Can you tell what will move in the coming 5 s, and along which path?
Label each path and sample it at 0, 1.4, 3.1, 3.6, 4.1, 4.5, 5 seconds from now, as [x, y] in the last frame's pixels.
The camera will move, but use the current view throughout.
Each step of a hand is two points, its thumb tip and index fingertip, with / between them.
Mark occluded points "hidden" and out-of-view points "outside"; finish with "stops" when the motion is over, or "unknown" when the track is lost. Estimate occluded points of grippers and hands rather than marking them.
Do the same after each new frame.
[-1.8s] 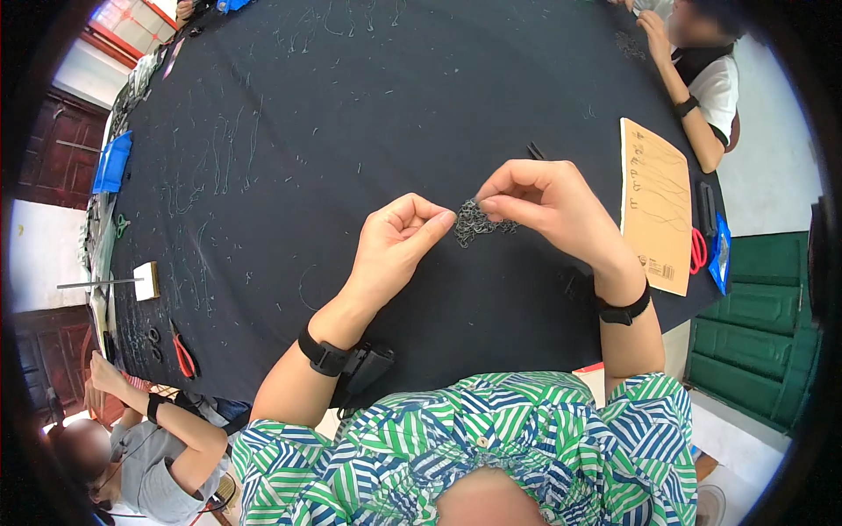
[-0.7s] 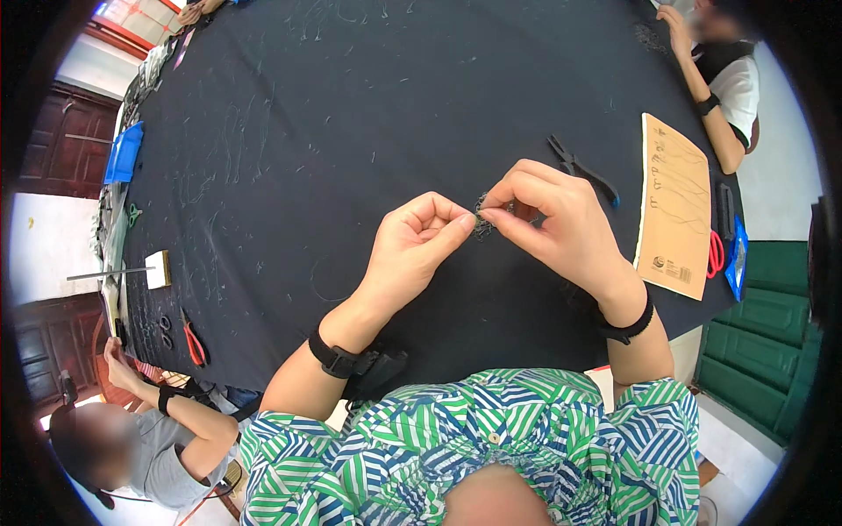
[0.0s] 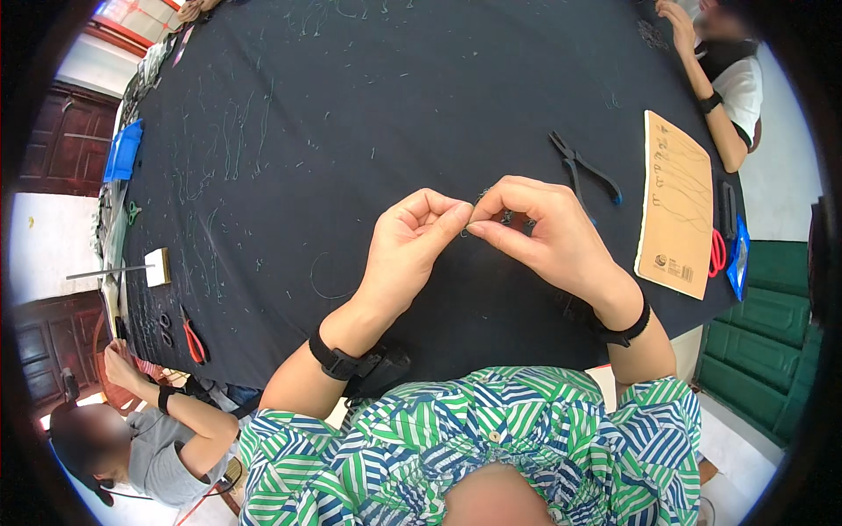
thin green fishing line with hook: [470, 217] [477, 217] [474, 222] [477, 226] [484, 228] [503, 184] [507, 193]
left hand: [462, 209]/[467, 211] [468, 217]/[472, 229] [466, 222]/[463, 233] [464, 225]/[462, 231] [468, 224]/[466, 230] [493, 182]/[498, 193] [437, 180]/[437, 188]
right hand: [479, 228]/[483, 223] [492, 222]/[494, 211] [493, 228]/[498, 219] [497, 228]/[501, 213] [504, 231]/[511, 219] [470, 271]/[435, 213] [595, 160]/[587, 185]

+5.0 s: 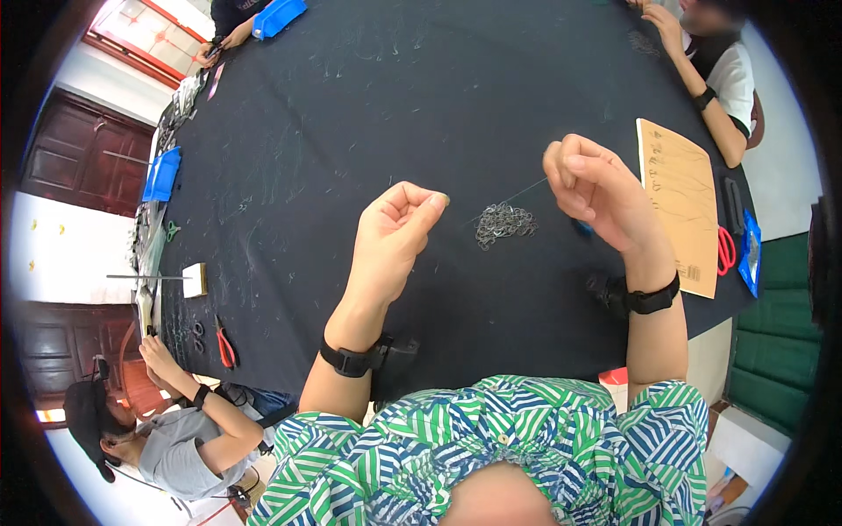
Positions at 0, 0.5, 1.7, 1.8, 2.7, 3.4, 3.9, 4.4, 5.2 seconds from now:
thin green fishing line with hook: [497, 204] [491, 199] [483, 226] [484, 228] [482, 228] [483, 224] [482, 225] stops
left hand: [440, 197]/[440, 205] [441, 206]/[442, 214] [472, 233]/[471, 231] [472, 233]/[474, 231] [469, 234]/[468, 236] [469, 230]/[474, 226] [469, 233]/[473, 227] [469, 230]/[475, 227] [469, 228]/[468, 233]
right hand: [569, 164]/[567, 188] [556, 149]/[537, 139] [493, 220]/[494, 223] [494, 222]/[496, 227] [497, 230]/[501, 228] [493, 217]/[501, 217] [493, 222]/[496, 224] [495, 226]/[498, 228] [484, 236]/[484, 217]

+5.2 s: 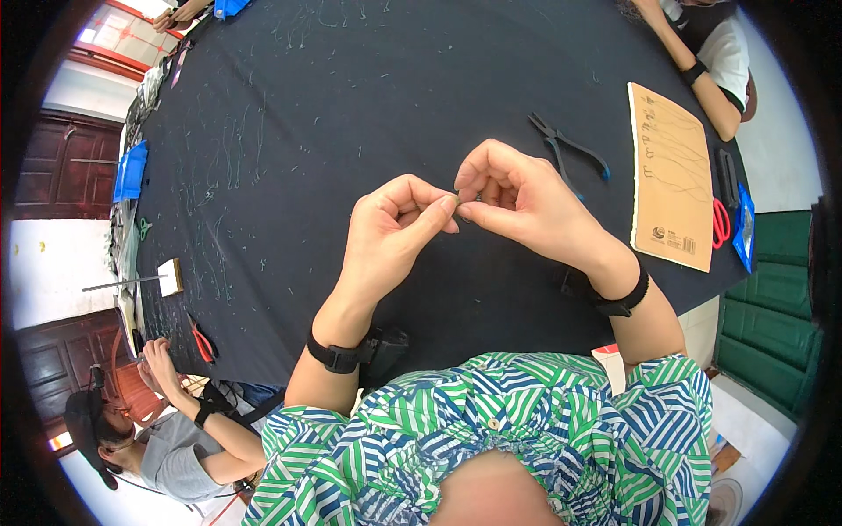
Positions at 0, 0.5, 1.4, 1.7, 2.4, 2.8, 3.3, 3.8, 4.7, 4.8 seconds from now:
thin green fishing line with hook: [458, 199] [459, 202] [456, 201] [440, 200] [450, 201] [443, 199] [437, 200] [454, 206] [440, 198] [440, 198]
left hand: [450, 201]/[449, 206] [449, 201]/[448, 205] [445, 204]/[446, 206] [429, 192]/[431, 195] [440, 208]/[432, 212] [438, 201]/[429, 208] [430, 196]/[422, 204] [444, 220]/[435, 224] [428, 204]/[423, 205] [431, 205]/[424, 207]
right hand: [468, 210]/[467, 188] [468, 204]/[471, 185] [463, 199]/[458, 204] [447, 209]/[448, 219] [465, 193]/[469, 188] [447, 204]/[452, 210] [456, 216]/[456, 208] [463, 199]/[468, 194] [458, 213]/[460, 209] [460, 208]/[462, 202]

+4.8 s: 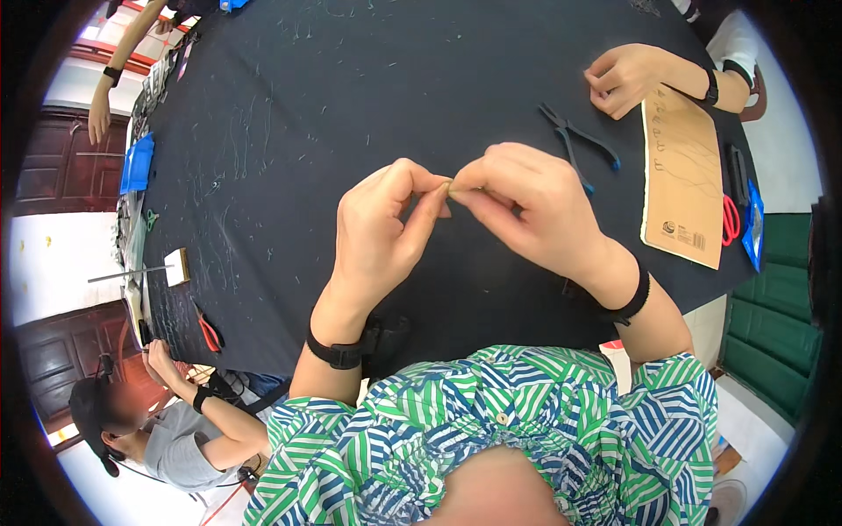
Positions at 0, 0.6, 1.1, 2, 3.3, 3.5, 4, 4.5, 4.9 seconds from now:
thin green fishing line with hook: [450, 185] [455, 183] [453, 180] [445, 177] [458, 180] [457, 176] [445, 180] [459, 180] [425, 173]
left hand: [440, 193]/[433, 194] [443, 189]/[439, 191] [443, 187]/[437, 190] [436, 179]/[430, 184] [451, 189]/[446, 197] [447, 185]/[442, 193] [439, 178]/[430, 189] [452, 193]/[435, 201] [400, 162]/[404, 165]
right hand: [470, 195]/[472, 190] [464, 190]/[475, 196] [472, 184]/[474, 179] [457, 200]/[468, 193] [471, 178]/[473, 167] [469, 172]/[475, 168] [463, 200]/[466, 197] [466, 176]/[472, 179] [460, 209]/[470, 209]

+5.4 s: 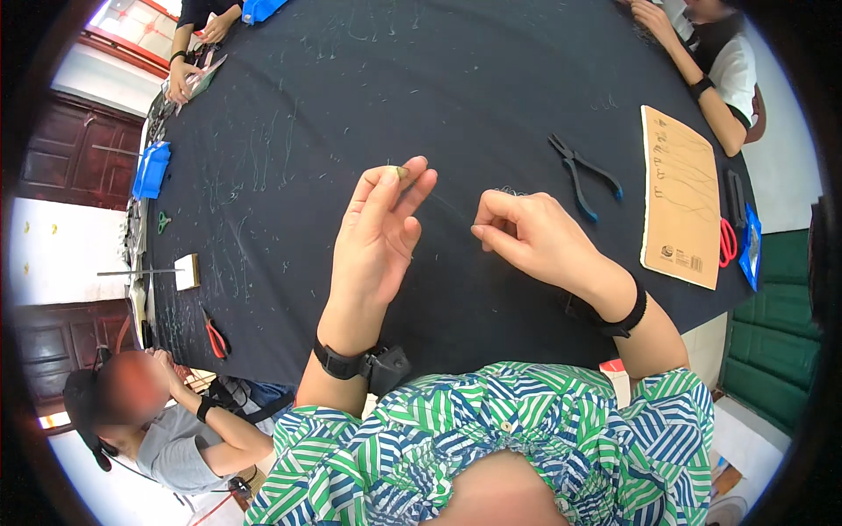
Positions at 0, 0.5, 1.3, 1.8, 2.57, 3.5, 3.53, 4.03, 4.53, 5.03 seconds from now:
black pliers with blue-tipped handles: [580, 167] [580, 167] [580, 167] [543, 167] [498, 207] [613, 137] [621, 135] [610, 149] [588, 171] [594, 172]
thin green fishing line with hook: [414, 183] [425, 191] [398, 177] [416, 183] [437, 199] [482, 137] [484, 134] [371, 166] [466, 169] [476, 191]
left hand: [383, 176]/[396, 173] [400, 184]/[409, 182] [387, 173]/[396, 177] [409, 183]/[410, 188] [430, 203]/[425, 206] [398, 178]/[397, 182] [395, 176]/[394, 181] [354, 168]/[358, 171] [410, 186]/[412, 185] [463, 220]/[463, 210]
right hand: [480, 230]/[492, 231] [480, 237]/[486, 234] [555, 183]/[569, 159] [560, 189]/[569, 174] [522, 235]/[535, 212] [615, 157]/[628, 147] [624, 152]/[638, 145] [616, 175]/[635, 167] [598, 190]/[608, 176] [491, 220]/[479, 201]

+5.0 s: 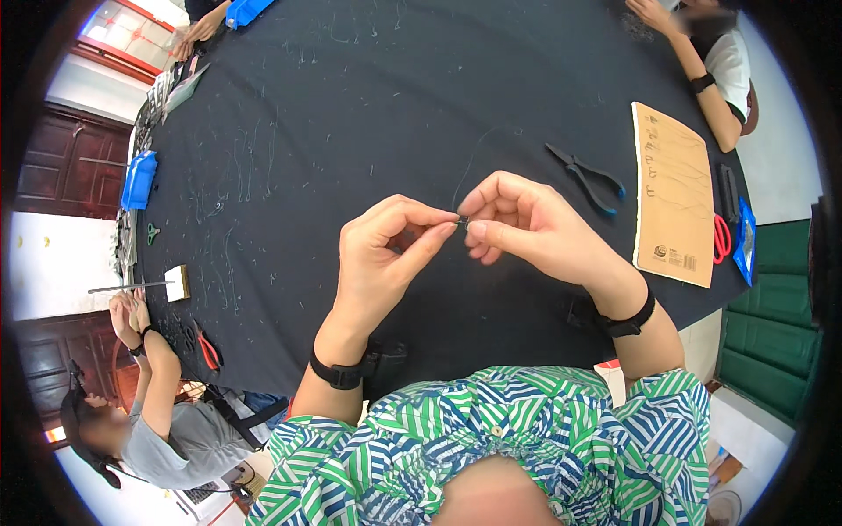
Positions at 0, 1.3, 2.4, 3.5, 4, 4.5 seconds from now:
thin green fishing line with hook: [459, 197] [461, 218] [482, 125] [507, 142] [433, 172] [429, 170]
left hand: [447, 227]/[446, 217] [447, 227]/[445, 221] [450, 148]/[455, 155] [458, 163]/[454, 167] [419, 180]/[415, 176] [420, 178]/[417, 169]
right hand: [475, 227]/[463, 207] [480, 230]/[484, 221] [524, 67]/[534, 88] [549, 55]/[563, 55] [448, 190]/[444, 158] [454, 173]/[459, 162]

